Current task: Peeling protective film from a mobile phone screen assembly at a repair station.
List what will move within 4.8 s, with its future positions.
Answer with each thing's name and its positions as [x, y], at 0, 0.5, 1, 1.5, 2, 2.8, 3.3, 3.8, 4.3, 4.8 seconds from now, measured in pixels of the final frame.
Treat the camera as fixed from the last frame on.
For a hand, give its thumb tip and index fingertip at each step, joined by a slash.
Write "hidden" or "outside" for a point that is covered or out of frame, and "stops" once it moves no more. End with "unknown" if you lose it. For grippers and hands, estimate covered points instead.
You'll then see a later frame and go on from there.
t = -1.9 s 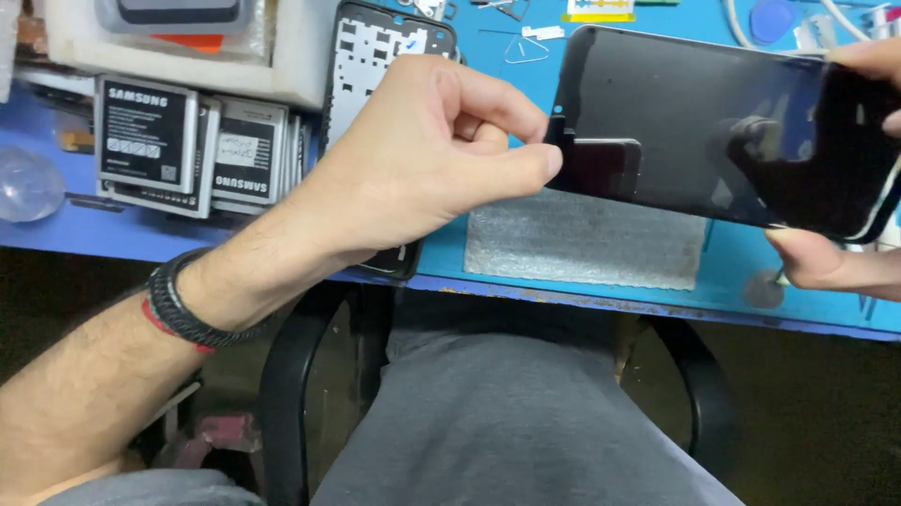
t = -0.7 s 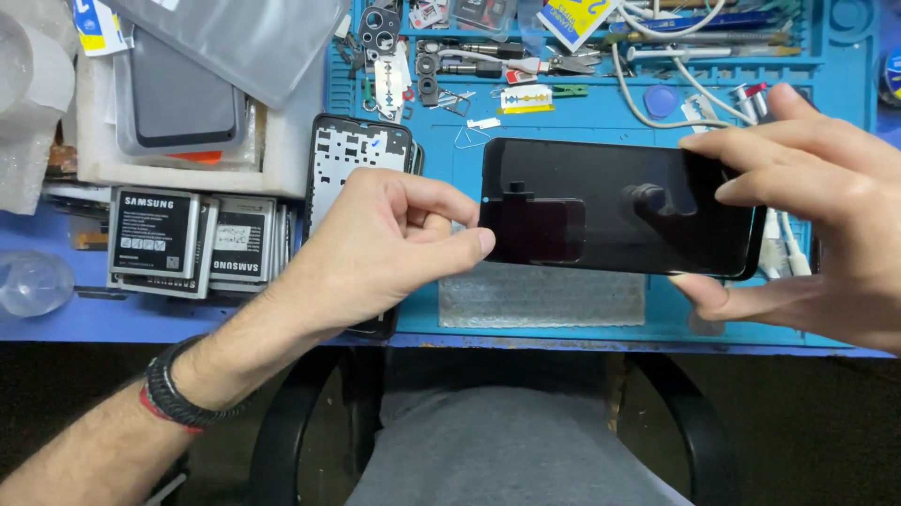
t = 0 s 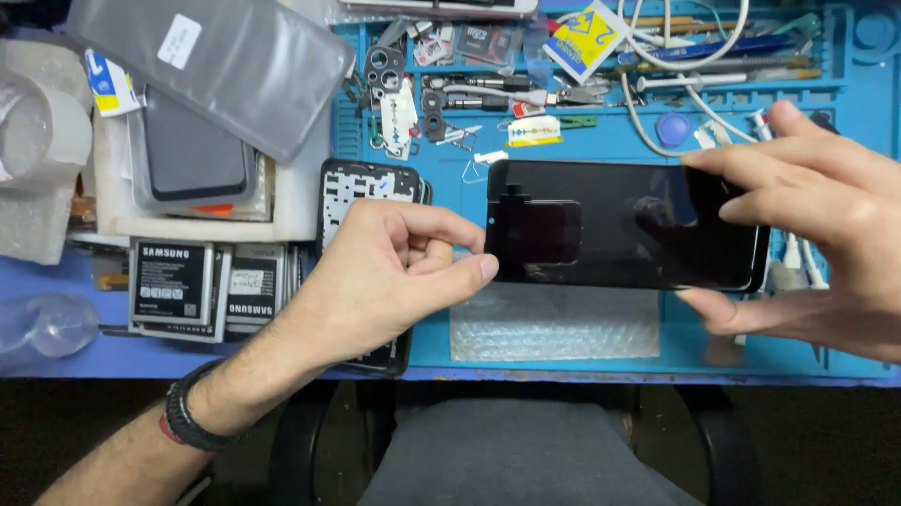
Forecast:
black phone screen assembly: [626, 225] [624, 232] [594, 243] [608, 229] [628, 219] [632, 220] [636, 217] [615, 223] stops
left hand: [490, 267]/[486, 269] [489, 255]/[487, 270] [475, 257]/[466, 279] [480, 255]/[473, 274] [484, 243]/[475, 263] [483, 246]/[453, 262] [481, 243]/[464, 254] [481, 249]/[458, 266] [477, 240]/[465, 254] [480, 243]/[459, 254]
right hand: [691, 308]/[735, 222] [698, 314]/[725, 212] [668, 326]/[684, 228] [686, 318]/[701, 217] [709, 250]/[673, 171] [713, 245]/[674, 165] [719, 210]/[689, 139] [695, 303]/[695, 166] [697, 303]/[689, 156] [702, 307]/[693, 161]

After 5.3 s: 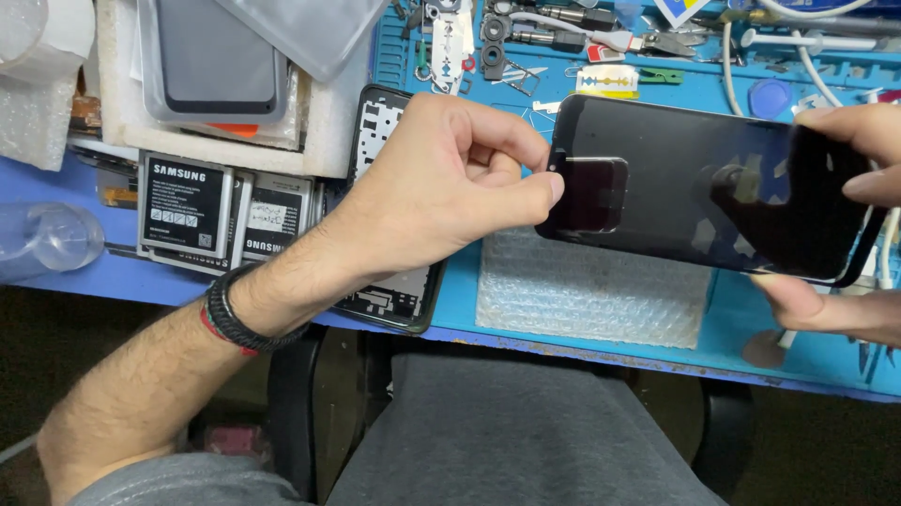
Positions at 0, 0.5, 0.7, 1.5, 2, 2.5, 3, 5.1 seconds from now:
black phone screen assembly: [711, 188] [711, 187] [715, 185] [714, 189] [717, 192] [712, 192] [715, 194] [740, 193]
left hand: [560, 183]/[535, 204] [559, 185]/[526, 201] [563, 183]/[531, 204] [564, 182]/[522, 202] [566, 170]/[547, 195] [562, 179]/[517, 198] [567, 171]/[540, 195] [567, 164]/[567, 179]
right hand: [772, 292]/[813, 126] [772, 294]/[819, 127] [772, 293]/[818, 125] [810, 201]/[787, 99] [779, 298]/[817, 117] [800, 243]/[771, 130] [777, 297]/[818, 122] [791, 308]/[826, 112]

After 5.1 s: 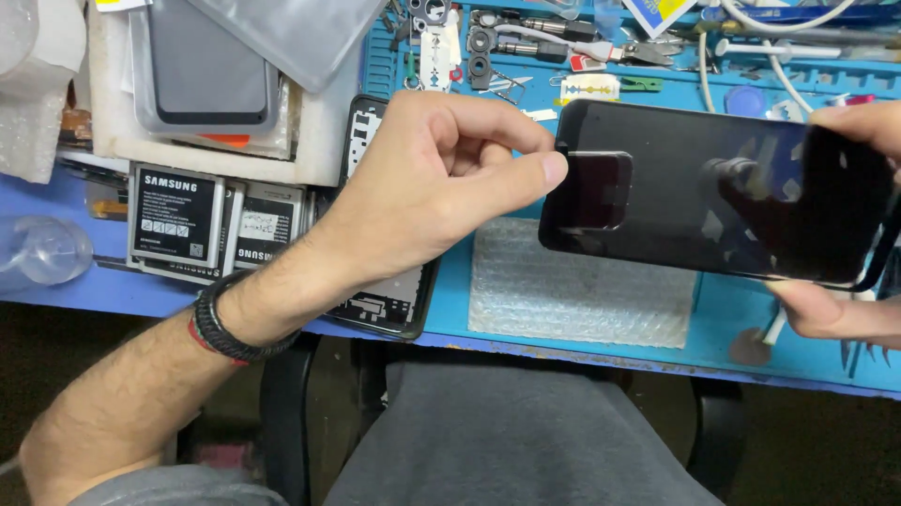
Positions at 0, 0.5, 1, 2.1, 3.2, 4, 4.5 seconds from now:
black phone screen assembly: [722, 193] [689, 188] [690, 189] [688, 188] [680, 189] [681, 195] [687, 194]
left hand: [555, 166]/[555, 181] [547, 161]/[540, 175] [549, 162]/[536, 185] [549, 163]/[538, 182] stops
right hand: [776, 304]/[803, 115] [758, 279]/[777, 123] [809, 180]/[779, 112] [748, 279]/[778, 123] [752, 282]/[779, 128] [757, 291]/[777, 129] [755, 283]/[780, 120]

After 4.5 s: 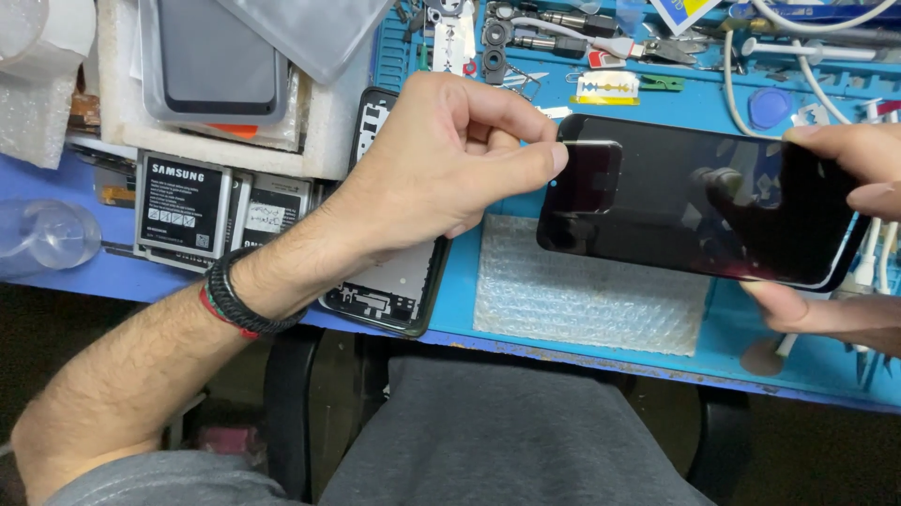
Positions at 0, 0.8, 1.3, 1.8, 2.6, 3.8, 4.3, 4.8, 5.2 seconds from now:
black phone screen assembly: [704, 201] [699, 207] [700, 209] [704, 208] [698, 216] stops
left hand: [563, 156]/[545, 180] [560, 158]/[527, 182] [559, 154]/[547, 171] [562, 149]/[552, 162] [560, 157]/[528, 183] [562, 156]/[553, 175] [551, 148]/[561, 166] [550, 157]/[550, 176] [550, 154]/[555, 170]
right hand: [769, 294]/[803, 126] [769, 299]/[799, 132] [771, 306]/[798, 136] [758, 291]/[802, 131] [739, 293]/[783, 146] [771, 307]/[794, 138] [772, 304]/[797, 140] [767, 309]/[791, 139] [736, 293]/[781, 150]

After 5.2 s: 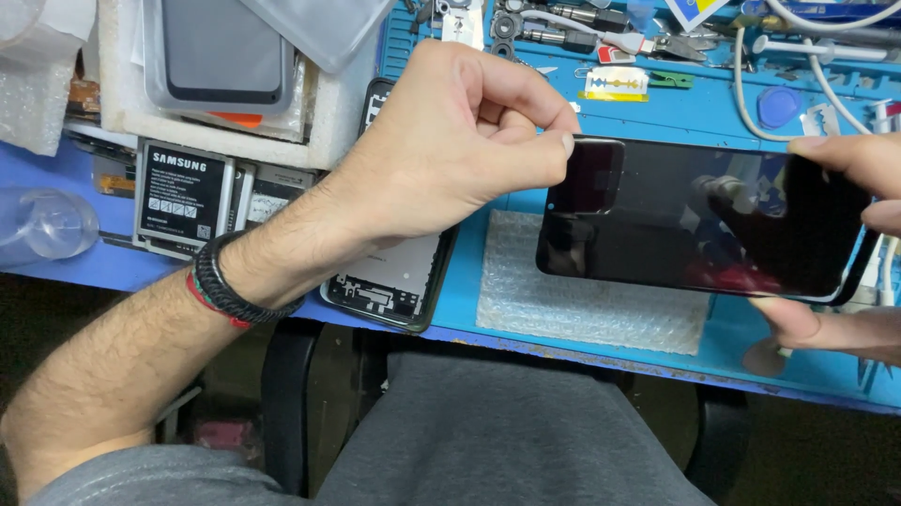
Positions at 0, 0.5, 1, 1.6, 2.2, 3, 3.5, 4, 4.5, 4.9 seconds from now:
right hand: [742, 293]/[792, 149] [753, 289]/[805, 143] [774, 304]/[811, 137] [784, 314]/[812, 137] [776, 309]/[814, 137] [746, 294]/[790, 152] [777, 310]/[816, 133] [776, 308]/[812, 135] [781, 314]/[815, 132] [780, 318]/[809, 131]

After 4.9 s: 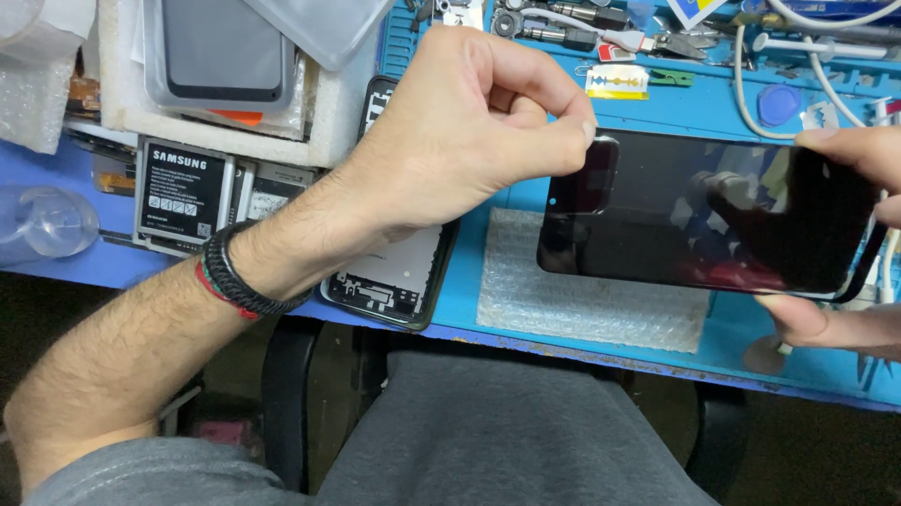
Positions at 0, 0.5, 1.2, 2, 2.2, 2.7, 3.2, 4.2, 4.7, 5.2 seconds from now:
black phone screen assembly: [712, 212] [715, 214] [718, 209] [720, 211] [723, 207] [722, 205] [732, 198] [731, 194] [731, 195] [737, 189]
left hand: [581, 139]/[580, 158] [577, 141]/[580, 166] [577, 139]/[577, 165] [572, 151]/[555, 176] [577, 146]/[572, 170] [579, 153]/[556, 186] [587, 143]/[567, 175] [585, 151]/[562, 182] [582, 154]/[527, 180] [584, 160]/[521, 185]
right hand: [780, 316]/[808, 129] [773, 315]/[809, 134] [765, 305]/[809, 136] [780, 317]/[813, 130] [781, 315]/[812, 128] [780, 315]/[813, 126] [775, 297]/[819, 130] unknown

